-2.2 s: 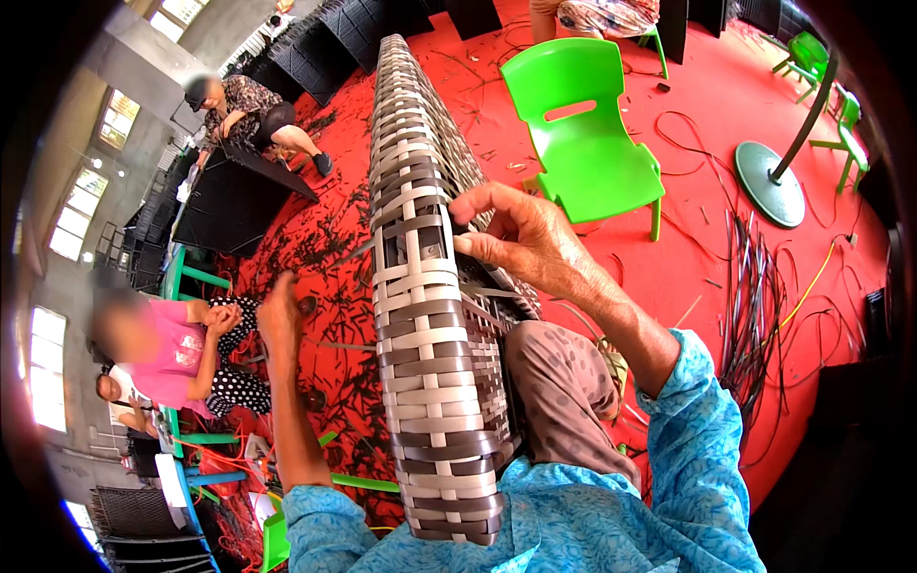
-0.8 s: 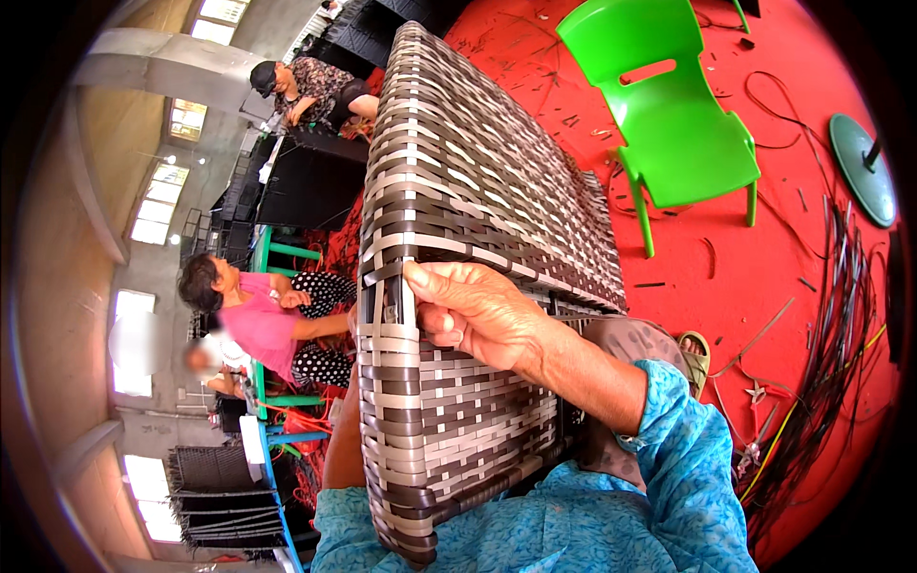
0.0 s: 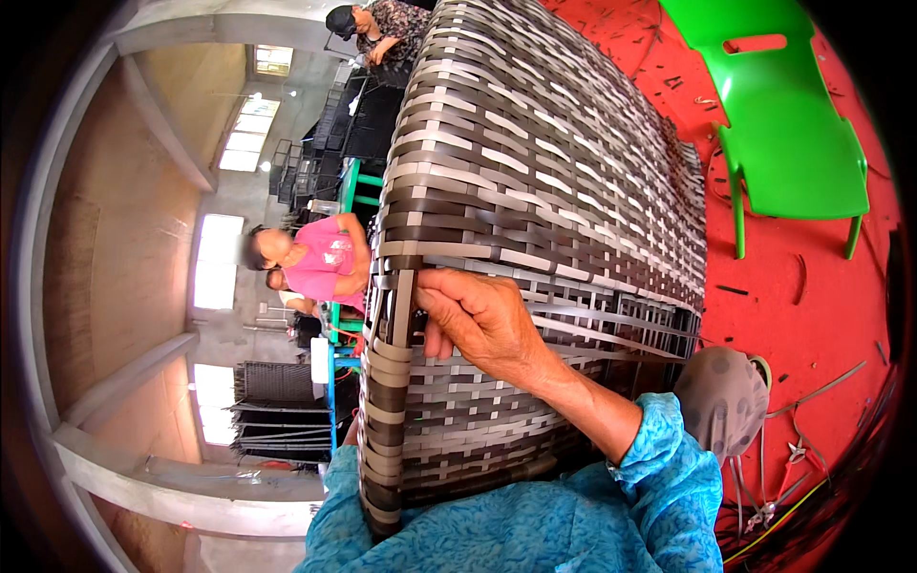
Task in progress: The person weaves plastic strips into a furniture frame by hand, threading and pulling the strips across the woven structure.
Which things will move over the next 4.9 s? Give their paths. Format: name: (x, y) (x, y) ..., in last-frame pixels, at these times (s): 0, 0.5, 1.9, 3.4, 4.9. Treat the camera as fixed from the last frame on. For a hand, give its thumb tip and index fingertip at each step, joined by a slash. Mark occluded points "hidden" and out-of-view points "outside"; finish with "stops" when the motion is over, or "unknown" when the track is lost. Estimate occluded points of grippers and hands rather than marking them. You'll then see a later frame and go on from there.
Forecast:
woven wicker furniture frame: (516, 251) (526, 253) (491, 252) (468, 255) (467, 244)
long gray-brown plastic strip: (602, 337) (603, 340) (606, 367) (590, 364) (603, 371)
left hand: (459, 309)/(442, 252) (467, 314)/(454, 259) (452, 327)/(456, 280) (483, 293)/(475, 237) (395, 271)/(384, 242)
right hand: (418, 296)/(403, 288) (421, 296)/(415, 276) (441, 284)/(444, 247) (442, 284)/(442, 262) (449, 275)/(447, 251)

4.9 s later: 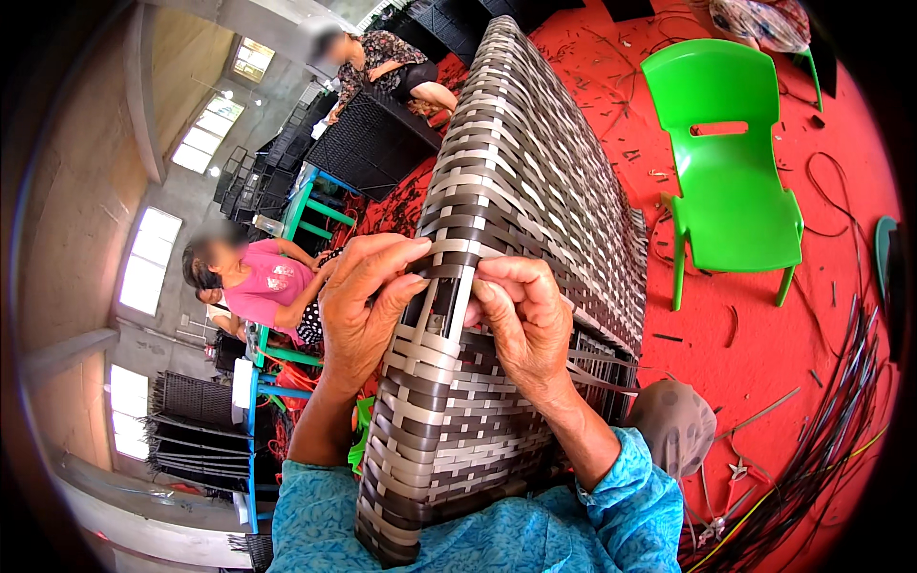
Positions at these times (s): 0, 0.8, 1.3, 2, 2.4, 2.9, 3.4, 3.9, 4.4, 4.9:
woven wicker furniture frame: (502, 258) (540, 310) (539, 311) (544, 305) stops
long gray-brown plastic strip: (599, 380) (576, 356) (569, 355) (573, 355) (572, 353) (567, 354) (570, 353) (570, 352) (571, 349) (580, 335)
left hand: (423, 274)/(421, 244) (412, 314)/(395, 258) (401, 314)/(391, 259) (415, 316)/(399, 258) (409, 317)/(398, 257) (416, 316)/(398, 258) (411, 318)/(394, 265) (413, 318)/(396, 259) (401, 317)/(384, 267) (401, 316)/(385, 268)
right hand: (477, 285)/(480, 262) (448, 298)/(444, 270) (437, 305)/(431, 273) (431, 315)/(444, 262) (425, 324)/(445, 261) (430, 324)/(440, 269) (430, 324)/(433, 277) (434, 320)/(438, 271) (430, 318)/(439, 272) (445, 312)/(446, 280)

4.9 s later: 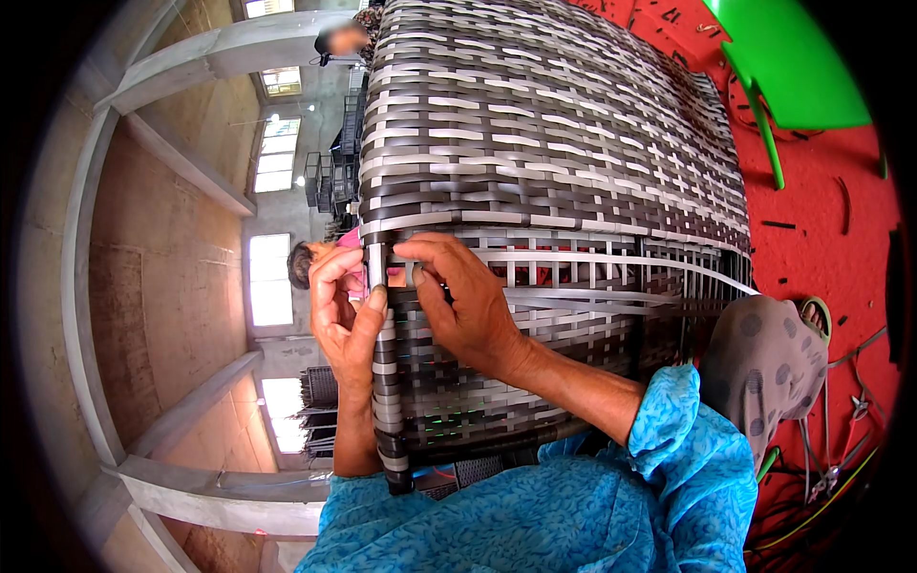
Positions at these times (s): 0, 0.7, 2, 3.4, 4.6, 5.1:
woven wicker furniture frame: (539, 229) (535, 232) (533, 222) (508, 249) (500, 266) (519, 275)
long gray-brown plastic strip: (602, 258) (619, 248) (555, 385) hidden (448, 252) (647, 170)
left hand: (378, 291)/(356, 252) (374, 291)/(353, 253) (353, 281)/(350, 271) (428, 230)/(400, 223) (470, 251)/(422, 211) (541, 235)/(542, 223)
right hand: (424, 272)/(407, 244) (423, 252)/(440, 252) (363, 387)/(335, 348) (405, 312)/(412, 217) (416, 332)/(388, 214) (441, 326)/(423, 162)

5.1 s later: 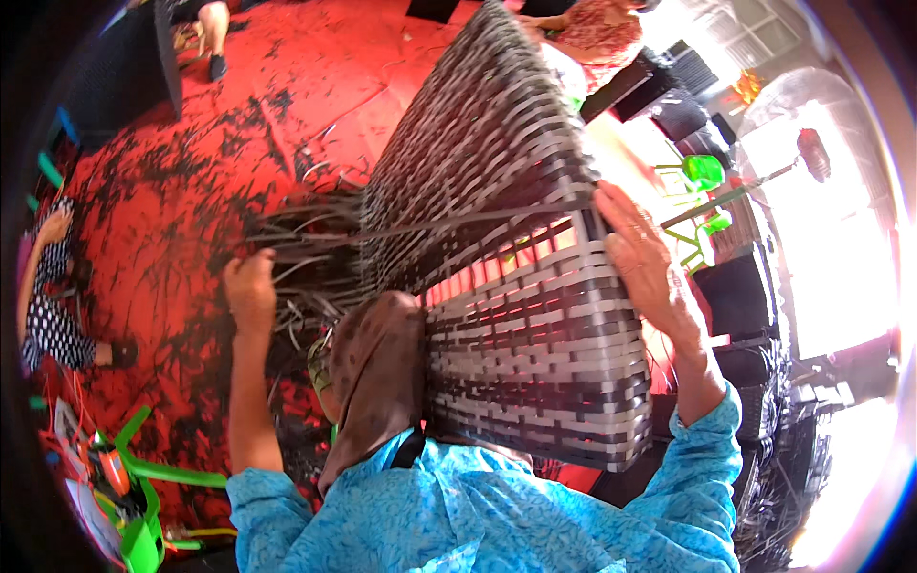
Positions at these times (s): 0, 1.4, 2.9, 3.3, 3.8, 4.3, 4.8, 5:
long gray-brown plastic strip: (415, 226) (606, 121) (600, 294) (583, 366) (579, 412) (591, 469) (590, 470) (584, 465)
left hand: (263, 266)/(269, 252) (443, 261)/(462, 238) (459, 396)/(483, 379) (448, 334)/(460, 299) (512, 224)/(521, 224) (546, 237)/(549, 228) (504, 223)/(513, 229) (486, 229)/(493, 238)

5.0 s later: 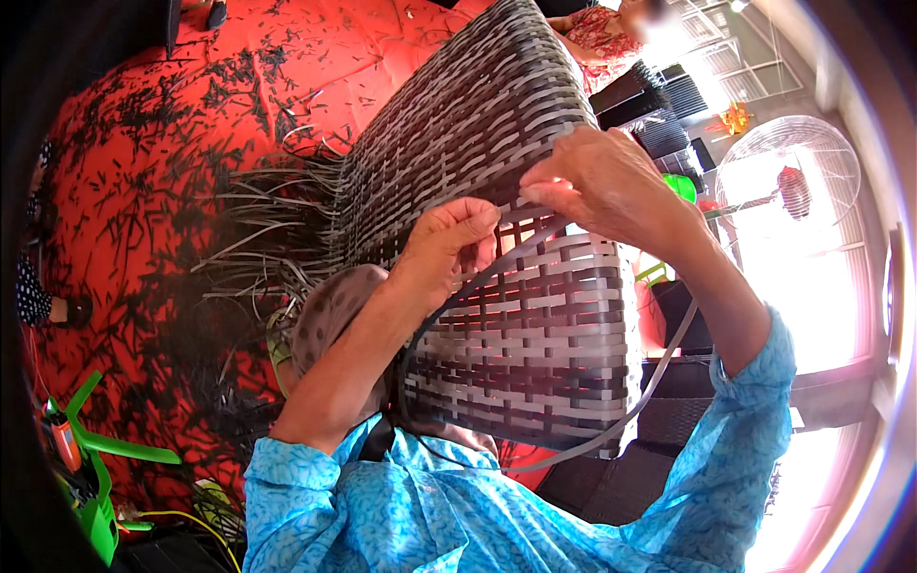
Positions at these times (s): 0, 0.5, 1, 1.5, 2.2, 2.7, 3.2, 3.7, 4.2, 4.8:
long gray-brown plastic strip: (573, 451) (579, 418) (581, 415) (579, 419) (581, 420) (556, 372) (549, 370) (555, 380) (535, 355) (555, 371)
left hand: (487, 208)/(492, 218) (498, 231)/(517, 232) (510, 227)/(521, 236) (457, 233)/(458, 240) (481, 246)/(493, 250) (452, 242)/(454, 249) (429, 243)/(439, 255) (453, 253)/(464, 253) (422, 254)/(423, 261) (421, 247)/(429, 258)
right hand: (547, 184)/(548, 172) (545, 215)/(564, 206) (533, 218)/(543, 209) (509, 224)/(511, 218) (501, 235)/(518, 228) (484, 218)/(492, 207) (463, 236)/(477, 237) (466, 237)/(482, 230) (459, 237)/(454, 235) (437, 245)/(451, 252)

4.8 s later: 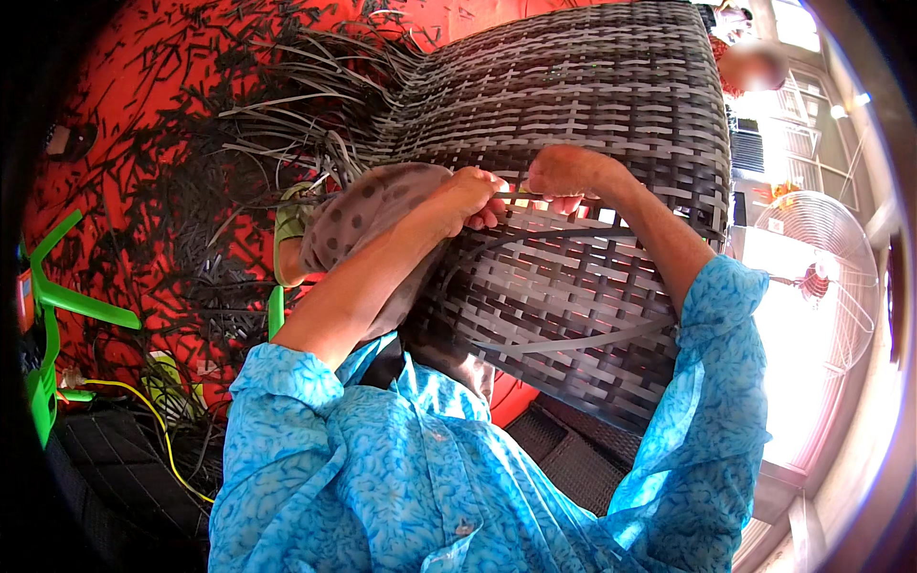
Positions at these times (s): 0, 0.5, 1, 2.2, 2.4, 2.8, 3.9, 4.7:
long gray-brown plastic strip: (559, 344) (559, 349) (558, 351) (412, 197) (551, 194) (538, 207) (434, 172) (641, 199)
left hand: (504, 174)/(507, 189) (509, 186)/(512, 192) (511, 194)/(516, 195) (106, 239)/(102, 232) (201, 186)/(197, 175) (449, 200)/(456, 187) (342, 140)/(339, 138) (603, 187)/(617, 154)
right hand: (531, 181)/(540, 194) (530, 182)/(548, 192) (531, 181)/(542, 185) (755, 275)/(761, 247) (725, 277)/(733, 247) (728, 245)/(733, 234) (723, 241)/(740, 211) (714, 231)/(729, 193)

